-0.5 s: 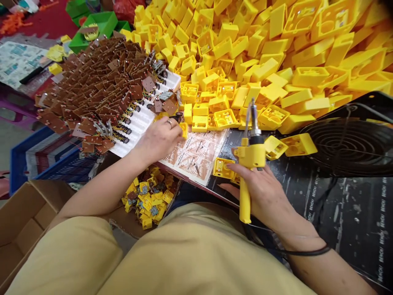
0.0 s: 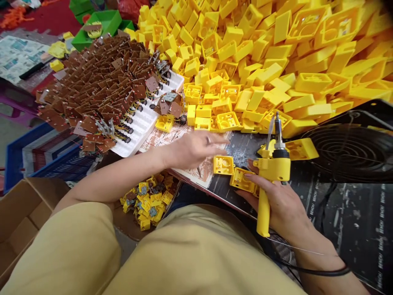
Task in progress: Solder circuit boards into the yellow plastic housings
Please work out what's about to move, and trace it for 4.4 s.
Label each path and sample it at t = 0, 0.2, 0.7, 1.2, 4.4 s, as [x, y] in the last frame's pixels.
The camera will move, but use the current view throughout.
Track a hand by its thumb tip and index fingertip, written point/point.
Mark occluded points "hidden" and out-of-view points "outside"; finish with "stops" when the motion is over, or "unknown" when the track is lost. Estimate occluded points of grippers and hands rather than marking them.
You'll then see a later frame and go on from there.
yellow soldering gun: [272, 169] [275, 167] [280, 167] [252, 150] [299, 211]
small green circuit board: hidden hidden [204, 49] [179, 154] hidden
left hand: [210, 145]/[218, 145] [193, 96]/[190, 90] [197, 58]/[203, 33] [177, 155]/[177, 146] [219, 168]/[217, 170]
right hand: [242, 189]/[245, 174] [239, 187]/[246, 173] [241, 183]/[252, 169] [226, 179]/[227, 166] [298, 227]/[321, 209]

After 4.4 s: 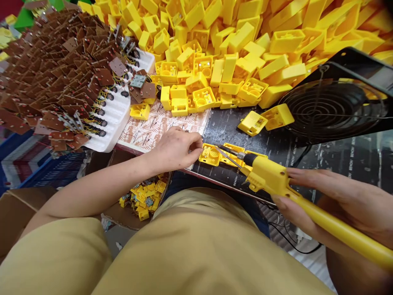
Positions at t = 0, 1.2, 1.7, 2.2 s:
yellow soldering gun: [269, 175] [283, 173] [290, 156] [297, 141]
yellow plastic housing: [210, 155] [210, 155] [210, 155] [198, 152]
yellow plastic housing: [253, 161] [253, 161] [253, 161] [246, 166]
left hand: [199, 149]/[198, 152] [198, 149]/[198, 150] [197, 149]/[197, 151] [204, 163]/[216, 138]
right hand: [270, 191]/[286, 169] [273, 189]/[282, 186] unknown

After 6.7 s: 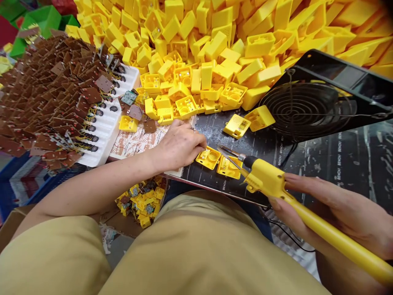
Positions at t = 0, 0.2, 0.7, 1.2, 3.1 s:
yellow soldering gun: [266, 178] [250, 181] hidden hidden hidden
left hand: [200, 147]/[200, 149] [201, 147]/[199, 149] [200, 146]/[198, 149] [195, 139]/[197, 140] [204, 159]/[199, 163]
right hand: [271, 194]/[282, 179] [259, 196]/[266, 197] unknown

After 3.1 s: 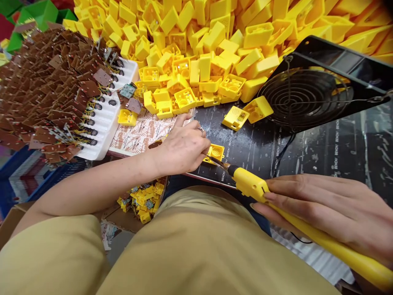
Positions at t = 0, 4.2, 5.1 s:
yellow soldering gun: hidden [271, 99] [248, 106]
yellow plastic housing: [235, 118] [235, 118] [190, 141]
left hand: [202, 151]/[198, 155] [162, 168]/[166, 164] [191, 142]/[192, 131]

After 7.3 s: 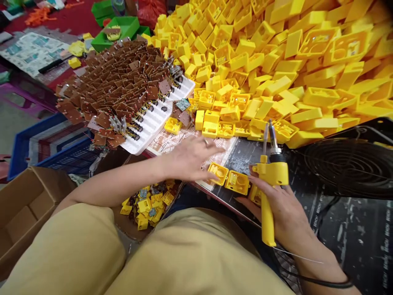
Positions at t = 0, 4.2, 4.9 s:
yellow soldering gun: [271, 174] hidden [279, 208]
left hand: [215, 167]/[217, 147] [210, 178]/[206, 177] [212, 168]/[208, 169]

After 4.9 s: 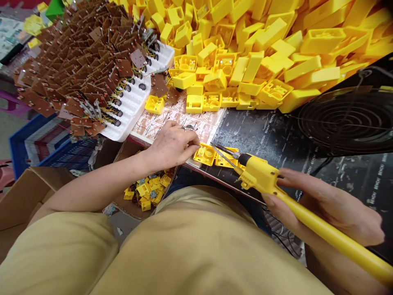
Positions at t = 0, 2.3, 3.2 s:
yellow soldering gun: [260, 175] [370, 106] outside
small green circuit board: hidden [206, 112] [290, 95]
brown-backed circuit board: hidden [212, 95] [178, 75]
left hand: [197, 146]/[194, 148] [211, 67]/[213, 74] [232, 102]/[230, 103]
right hand: [264, 190]/[283, 170] [293, 153]/[332, 123] [293, 104]/[327, 77]

